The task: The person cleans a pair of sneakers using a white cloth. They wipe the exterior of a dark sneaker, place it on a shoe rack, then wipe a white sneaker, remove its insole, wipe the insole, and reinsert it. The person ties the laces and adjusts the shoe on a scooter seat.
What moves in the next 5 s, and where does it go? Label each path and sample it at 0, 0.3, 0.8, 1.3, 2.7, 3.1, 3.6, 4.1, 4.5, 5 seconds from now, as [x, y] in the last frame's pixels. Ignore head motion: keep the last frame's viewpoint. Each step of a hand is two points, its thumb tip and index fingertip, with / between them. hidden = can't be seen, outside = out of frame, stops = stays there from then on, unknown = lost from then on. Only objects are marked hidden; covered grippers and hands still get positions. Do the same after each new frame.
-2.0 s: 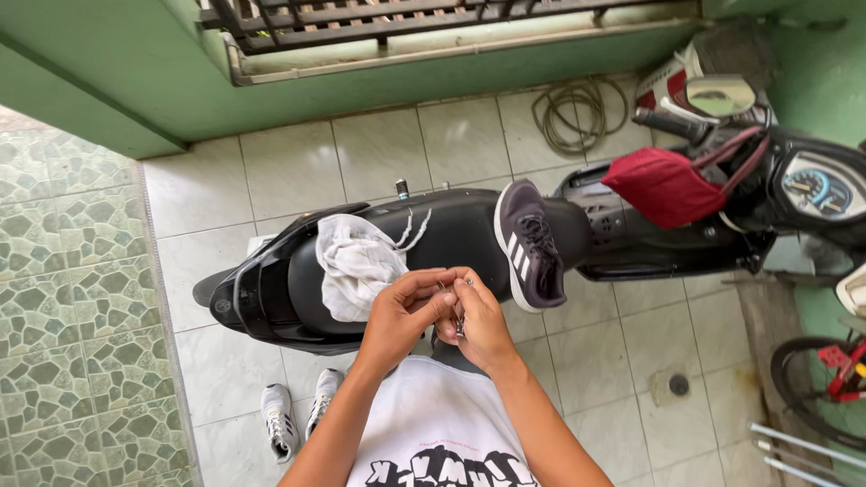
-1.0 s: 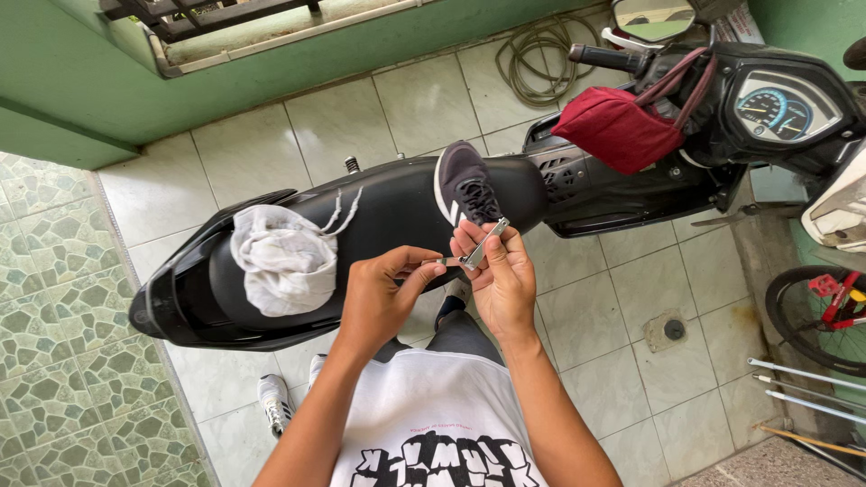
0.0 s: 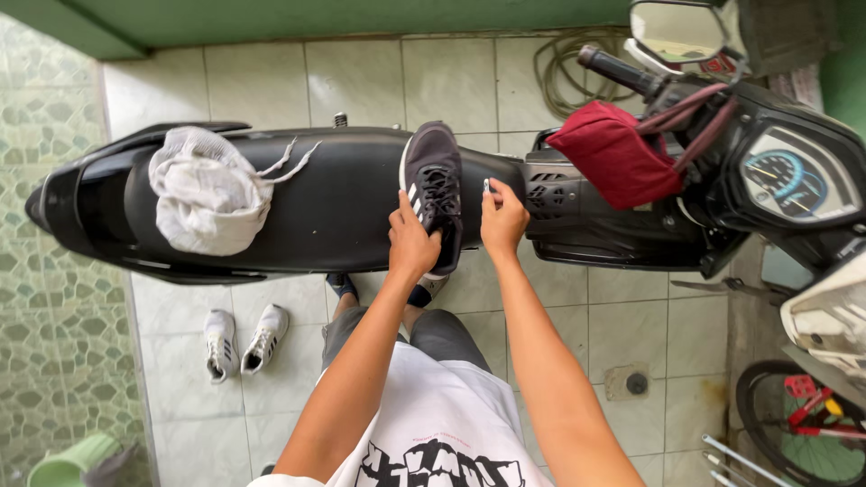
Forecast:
small metal nail clipper: [489, 188] [478, 190] [459, 194] [459, 194] hidden hidden hidden hidden hidden hidden
dark sneaker with white stripes: [432, 193] [427, 218] [305, 281] [103, 430] [158, 466] outside outside outside outside outside
white cloth: [208, 191] [208, 191] [208, 191] [203, 186] [39, 439] outside [204, 462] [180, 456] [123, 486] outside
left hand: [438, 233]/[396, 188] [395, 254]/[399, 216] [308, 299]/[326, 274] [45, 464]/[139, 373] outside/[173, 464] outside outside outside outside outside
right hand: [487, 193]/[493, 181] [457, 199]/[465, 183] [278, 351]/[316, 214] [172, 252]/[167, 184] outside outside outside outside outside outside

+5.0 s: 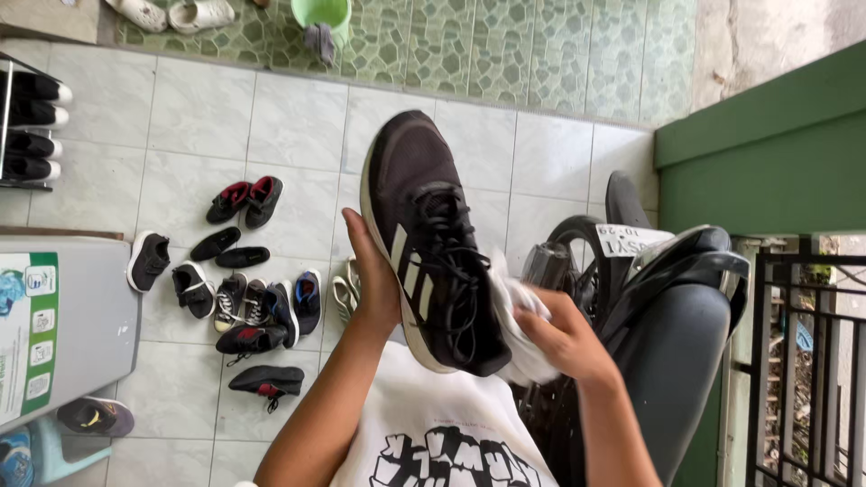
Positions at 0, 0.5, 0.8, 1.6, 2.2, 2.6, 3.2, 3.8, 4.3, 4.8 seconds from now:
dark sneaker with white stripes: [430, 243] [467, 285] [381, 203] [279, 153] [342, 149] [255, 109] [77, 69] [83, 101] outside outside
white cloth: [521, 325] [471, 154] [421, 302] [467, 290] [528, 151] [374, 117] [142, 50] [114, 43] outside outside
left hand: [345, 215]/[413, 190] [422, 231]/[438, 186] [319, 185]/[326, 149] [191, 179]/[246, 132] [270, 179]/[297, 137] [191, 143]/[203, 113] [14, 135]/[42, 86] [75, 178]/[58, 136] outside/[1, 21] outside
right hand: [516, 315]/[495, 297] [452, 214]/[468, 168] [419, 361]/[401, 329] [477, 270]/[480, 257] [534, 121]/[519, 126] [349, 111]/[345, 101] [109, 22]/[105, 3] [68, 20]/[65, 28] outside outside

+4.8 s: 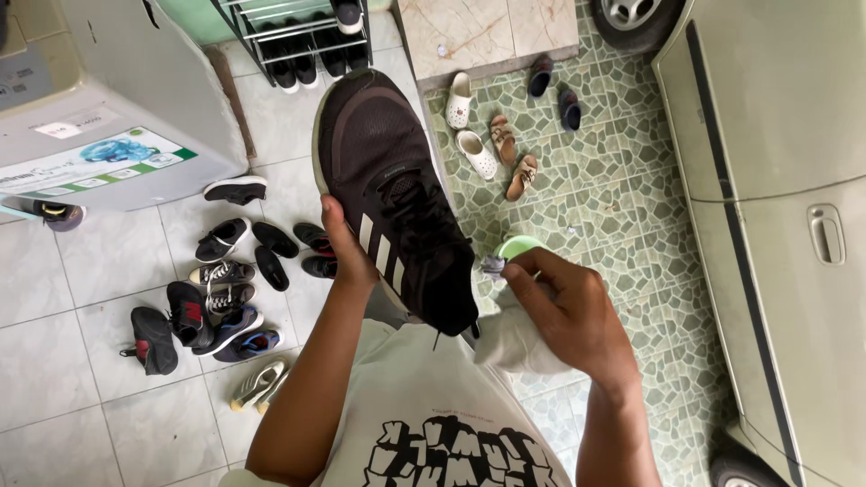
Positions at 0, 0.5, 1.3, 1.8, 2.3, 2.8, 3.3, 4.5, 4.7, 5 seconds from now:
dark sneaker with white stripes: [394, 200] [400, 150] [316, 8] outside outside outside outside outside [335, 7] [334, 40]
white cloth: [518, 342] [491, 208] [416, 117] [398, 81] [422, 70] [433, 61] hidden [409, 122] [401, 134] [391, 143]
left hand: [320, 196]/[358, 160] [338, 122]/[392, 122] outside/[320, 21] [322, 9]/outside [328, 20]/outside [339, 11]/outside [350, 1]/outside [343, 10]/outside [349, 11]/outside [344, 41]/[346, 35]
right hand: [514, 279]/[505, 276] [456, 266]/[429, 235] [370, 64]/[384, 76] [360, 25]/[374, 40] [377, 22]/[387, 40] [374, 39]/[383, 46] [382, 65]/[391, 72] [368, 75]/[373, 87] [375, 90]/[373, 97] [371, 108]/[373, 114]

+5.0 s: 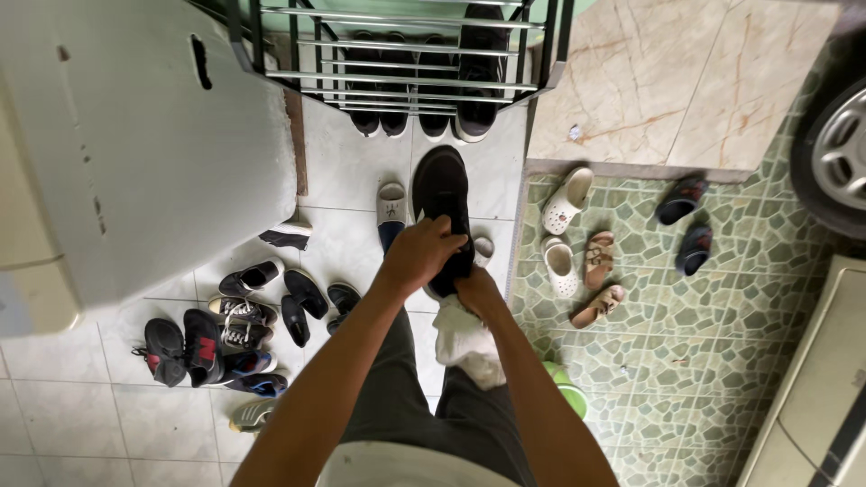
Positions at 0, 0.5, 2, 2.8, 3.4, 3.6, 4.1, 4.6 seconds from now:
dark sneaker with white stripes: [442, 221] [424, 122] [429, 83] [429, 83] [429, 83] [429, 83] hidden hidden
white cloth: [468, 341] [431, 236] [446, 203] [453, 371] outside outside outside [366, 467]
left hand: [457, 251]/[463, 241] [426, 154]/[425, 140] [445, 195]/[447, 188] [456, 386]/[441, 369] outside outside outside outside
right hand: [459, 278]/[459, 273] [442, 192]/[442, 180] [481, 173]/[459, 174] [464, 387]/[446, 335] outside outside outside [371, 470]/[360, 474]

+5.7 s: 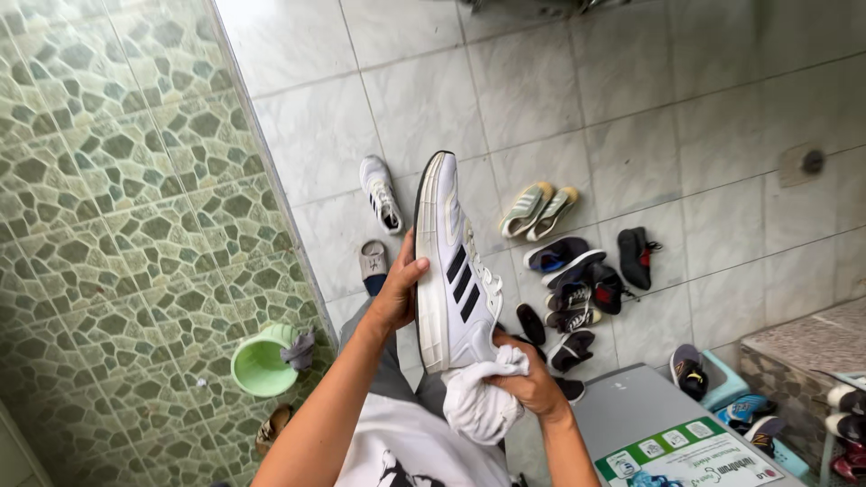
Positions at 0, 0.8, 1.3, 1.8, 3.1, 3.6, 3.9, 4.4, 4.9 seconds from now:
white cloth: [483, 396] [531, 444] [740, 419] outside outside outside outside hidden outside
white sneaker with black stripes: [453, 266] [452, 199] [508, 258] [475, 257] [628, 120] outside outside outside outside
left hand: [424, 264]/[426, 225] [519, 433]/[306, 257] [532, 452]/[506, 343] [462, 403]/[404, 229] outside/[747, 15] outside outside outside outside
right hand: [497, 377]/[486, 346] [508, 443]/[550, 397] [634, 430]/[738, 404] outside outside outside outside unknown

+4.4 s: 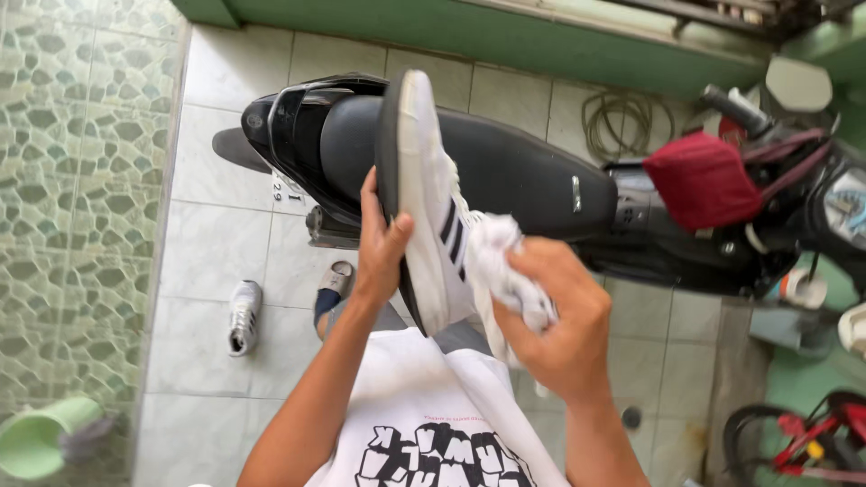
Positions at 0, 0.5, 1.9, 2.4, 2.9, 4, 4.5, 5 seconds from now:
white cloth: [506, 281] [514, 305] [345, 454] [396, 439] [361, 309] [482, 465] [491, 408] [506, 414]
white sneaker with black stripes: [426, 206] [393, 215] [295, 363] [280, 413] [330, 430] [367, 429] [383, 399] [410, 392]
left hand: [407, 217]/[384, 162] [371, 239]/[327, 198] [234, 381]/[253, 320] [273, 391]/[310, 332] [300, 423]/[349, 357] [302, 456]/[325, 412] [400, 462]/[338, 357] [427, 456]/[342, 370]
right hand: [491, 300]/[503, 258] [522, 324]/[501, 287] [365, 462]/[345, 459] [402, 456]/[388, 440] [369, 298]/[354, 278] [441, 432]/[397, 404] [439, 406]/[403, 324] [475, 405]/[416, 351]

